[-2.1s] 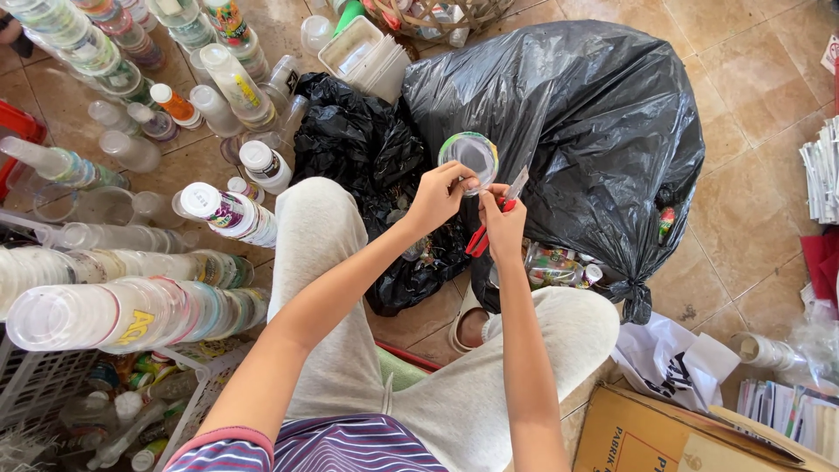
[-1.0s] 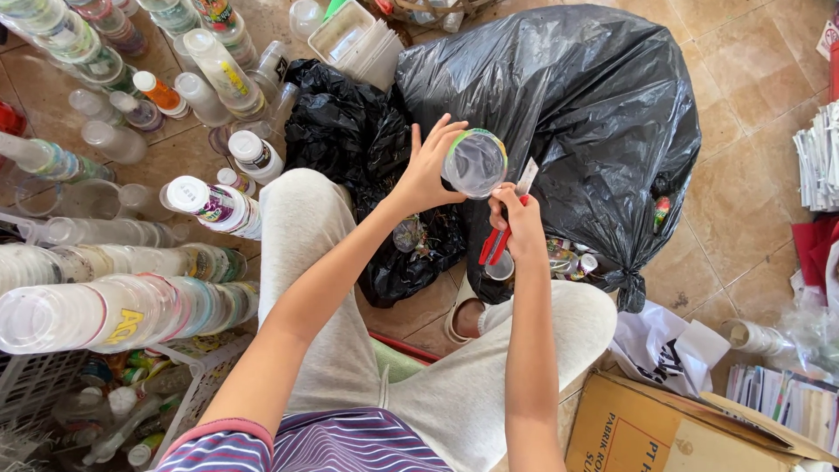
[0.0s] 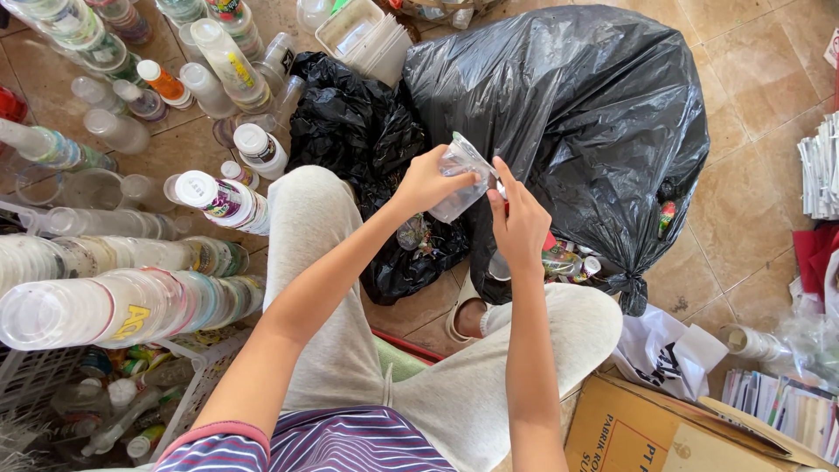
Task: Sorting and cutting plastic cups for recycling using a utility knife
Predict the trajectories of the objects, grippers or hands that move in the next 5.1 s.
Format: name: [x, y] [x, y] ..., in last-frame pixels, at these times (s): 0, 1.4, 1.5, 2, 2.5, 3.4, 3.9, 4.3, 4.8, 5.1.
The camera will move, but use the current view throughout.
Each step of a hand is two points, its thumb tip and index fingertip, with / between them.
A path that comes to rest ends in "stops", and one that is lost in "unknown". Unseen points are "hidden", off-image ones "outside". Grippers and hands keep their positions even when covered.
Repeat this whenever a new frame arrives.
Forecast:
clear plastic cup with green-trimmed rim: [461, 180] [467, 174] [465, 176] [447, 194] [445, 197] [451, 180] [454, 178] [474, 167] [476, 147] [455, 136]
red utility knife: [523, 216] [513, 209] [511, 211] [493, 196] [499, 211] [505, 214] [504, 213] [512, 213] hidden hidden
left hand: [482, 181]/[463, 161] [463, 188]/[459, 125] [463, 181]/[461, 123] [472, 166]/[452, 156] [477, 174]/[451, 162] [481, 170]/[450, 151] [481, 173]/[453, 153] [484, 190]/[482, 185] [481, 173]/[476, 180] [468, 171]/[463, 153]
right hand: [491, 190]/[496, 156] [524, 183]/[513, 164] [523, 184]/[513, 165] [491, 198]/[484, 172] [486, 207]/[484, 172] [488, 205]/[504, 163] [489, 204]/[501, 163] [498, 200]/[517, 160] [502, 197]/[519, 156] [487, 172]/[512, 143]

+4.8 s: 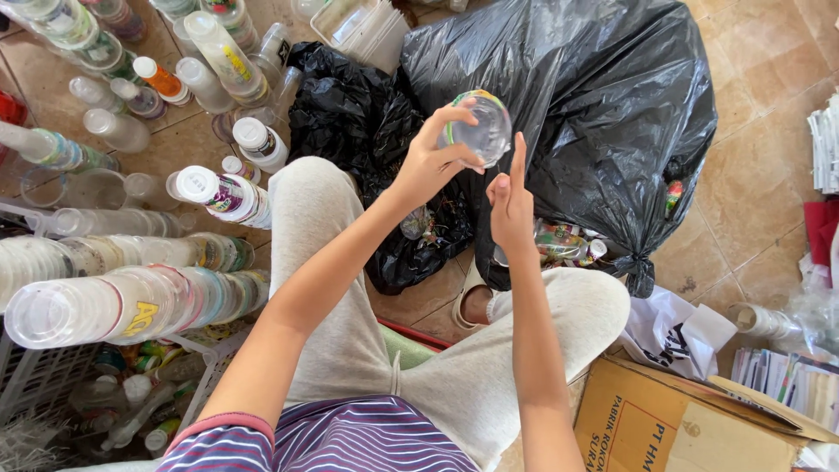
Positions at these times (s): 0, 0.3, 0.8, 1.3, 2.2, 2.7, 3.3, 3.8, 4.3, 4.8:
clear plastic cup with green-trimmed rim: [477, 128] [455, 119] [460, 123] [454, 121] [455, 133] [445, 126] [454, 143] [433, 197] [432, 199] [438, 181]
red utility knife: hidden hidden hidden hidden [498, 181] [487, 198] [487, 195] [488, 194] [492, 193] [486, 200]
left hand: [483, 155]/[478, 162] [470, 154]/[464, 135] [468, 145]/[462, 156] [462, 143]/[456, 150] [455, 160]/[450, 160] [453, 141]/[437, 145] [470, 168]/[461, 126] [459, 173]/[453, 172] [454, 170]/[448, 173] [448, 144]/[445, 153]
right hand: [506, 178]/[521, 136] [490, 154]/[514, 124] [491, 151]/[517, 119] [530, 152]/[545, 130] [474, 169]/[483, 169] [459, 173]/[469, 171] [489, 160]/[484, 169] [461, 183]/[462, 193] [451, 188]/[462, 187] [487, 157]/[489, 157]

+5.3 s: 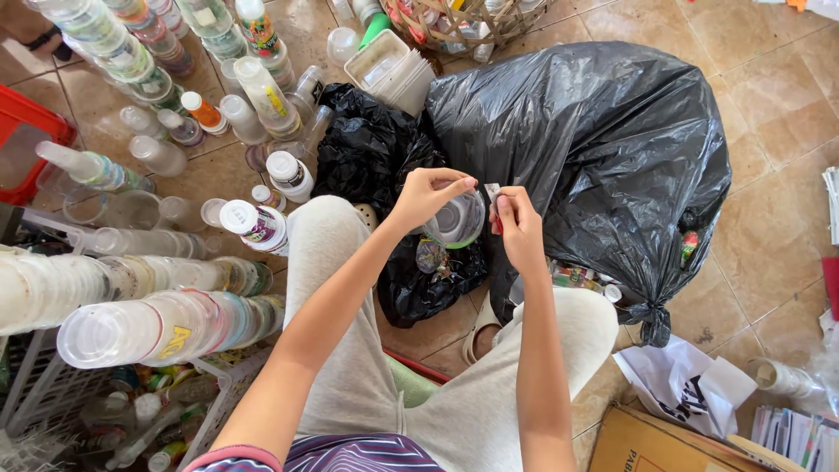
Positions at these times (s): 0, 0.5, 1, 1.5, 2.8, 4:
clear plastic cup with green-trimmed rim: [454, 216] [456, 231] [460, 236] [460, 200] [475, 200] [468, 178]
red utility knife: [497, 218] [504, 224] [502, 232] [514, 246] [511, 254] [520, 254]
left hand: [470, 183]/[469, 188] [477, 193]/[479, 204] [484, 199]/[478, 215] [465, 158]/[468, 177] [480, 165]/[488, 176] [491, 188]/[461, 154]
right hand: [503, 196]/[495, 198] [485, 218]/[496, 227] [485, 227]/[502, 239] [501, 233]/[509, 254] [497, 207]/[502, 204] [551, 211]/[531, 210]

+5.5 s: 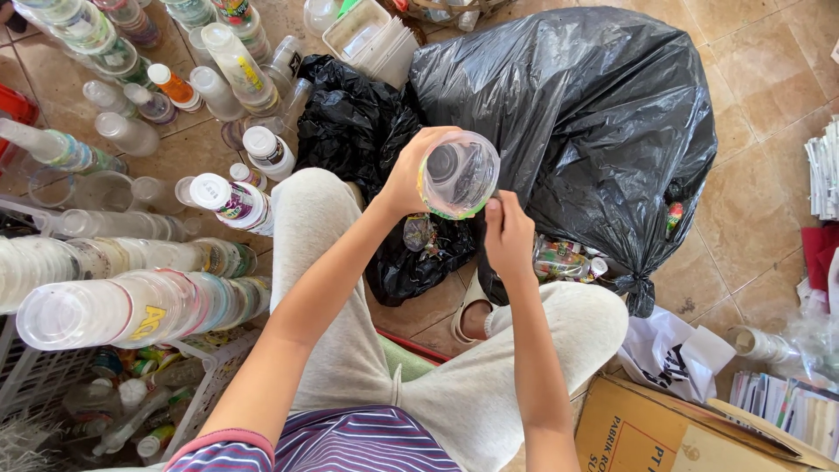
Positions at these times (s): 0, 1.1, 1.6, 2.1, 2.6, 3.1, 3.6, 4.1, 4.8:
clear plastic cup with green-trimmed rim: [458, 173] [469, 189] [469, 185] [469, 174] [467, 152] [437, 136] [400, 175] [404, 172] [367, 171]
red utility knife: hidden [498, 238] [494, 236] [501, 225] [477, 215] [501, 201] [466, 199] [463, 191] [449, 192]
left hand: [469, 208]/[459, 139] [475, 209]/[463, 158] [477, 207]/[460, 154] [489, 198]/[462, 143] [486, 177]/[452, 125] [424, 107]/[431, 109] [386, 161]/[414, 159] [398, 175]/[410, 169] [389, 211]/[404, 202]
right hand: [494, 200]/[485, 202] [503, 202]/[491, 228] [484, 208]/[488, 207] [527, 197]/[497, 206] [493, 192]/[474, 225] [480, 195]/[505, 166] [425, 207]/[448, 175] [435, 204]/[449, 168] [425, 190]/[437, 149]

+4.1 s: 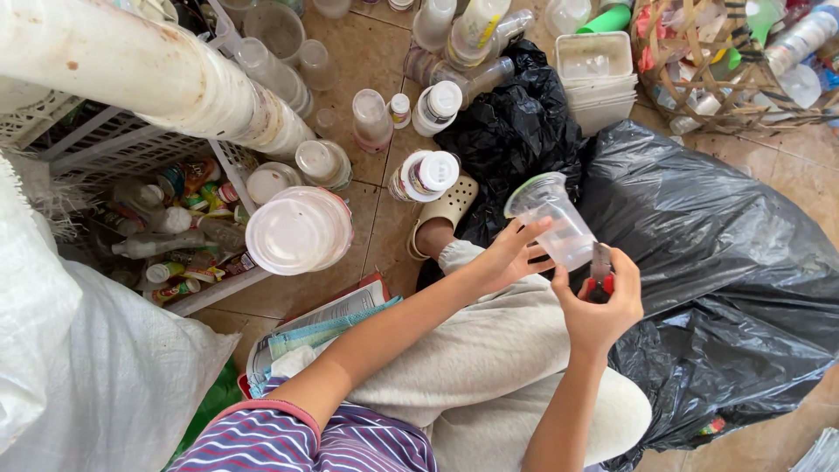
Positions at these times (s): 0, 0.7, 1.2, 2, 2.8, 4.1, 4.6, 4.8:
clear plastic cup with green-trimmed rim: [554, 220] [573, 210] [385, 223] [293, 206] [291, 183] stops
red utility knife: [599, 277] [624, 285] [478, 266] [336, 202] [497, 170] outside outside outside
left hand: [548, 219]/[541, 213] [503, 235]/[512, 234] [474, 228]/[488, 224] [450, 219]/[460, 213] [541, 197]/[545, 184] [528, 307]/[536, 303] [517, 345]/[527, 333] [502, 329]/[507, 323]
right hand: [561, 266]/[604, 250] [607, 267]/[643, 243] [414, 266]/[439, 205] [288, 228]/[284, 176] [437, 157]/[519, 99] [645, 470]/outside outside outside/[647, 471]

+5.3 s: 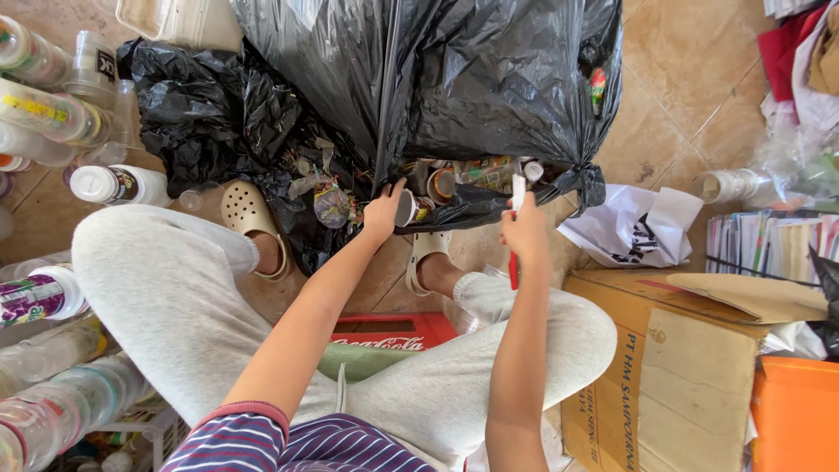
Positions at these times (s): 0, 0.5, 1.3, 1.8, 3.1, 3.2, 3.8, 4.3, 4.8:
red utility knife: [515, 229] [467, 210] [409, 195] [333, 169] [374, 205] [380, 194] [389, 201] [368, 208] [346, 216]
white plastic cup with printed label: [412, 208] [411, 209] [285, 225] [224, 206] [250, 184] [241, 175] [193, 200] [153, 206] [191, 194]
left hand: [386, 212]/[400, 179] [401, 202]/[400, 191] [305, 248]/[317, 155] [322, 214]/[281, 123] [330, 191]/[289, 113] [329, 187]/[278, 106] [306, 198]/[253, 121] [295, 194]/[223, 112] [309, 205]/[250, 117]
right hand: [506, 214]/[509, 209] [455, 197]/[458, 193] [379, 180]/[384, 175] [293, 154]/[304, 132] [349, 162]/[360, 136] [377, 143]/[376, 131] [403, 163]/[380, 167] [347, 203]/[347, 191] [338, 184]/[331, 189]

